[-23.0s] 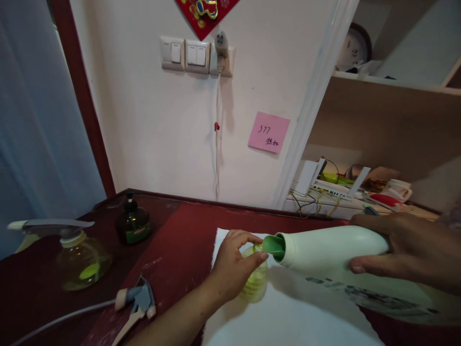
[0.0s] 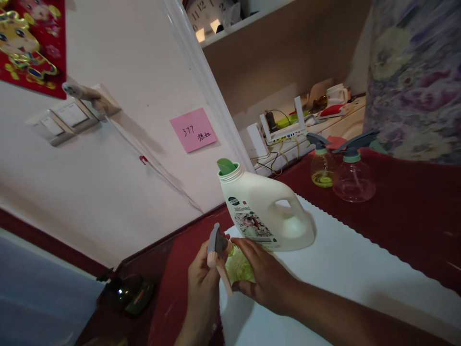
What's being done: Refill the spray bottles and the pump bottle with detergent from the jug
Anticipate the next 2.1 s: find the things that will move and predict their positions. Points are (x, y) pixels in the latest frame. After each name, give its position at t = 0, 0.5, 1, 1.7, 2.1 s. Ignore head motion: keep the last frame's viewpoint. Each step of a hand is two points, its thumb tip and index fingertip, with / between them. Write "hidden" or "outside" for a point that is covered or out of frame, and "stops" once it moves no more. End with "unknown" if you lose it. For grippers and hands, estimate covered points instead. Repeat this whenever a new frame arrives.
left hand: (223, 255)/(221, 242) (221, 253)/(223, 239) (226, 252)/(223, 245) (224, 252)/(221, 244) (231, 248)/(223, 238)

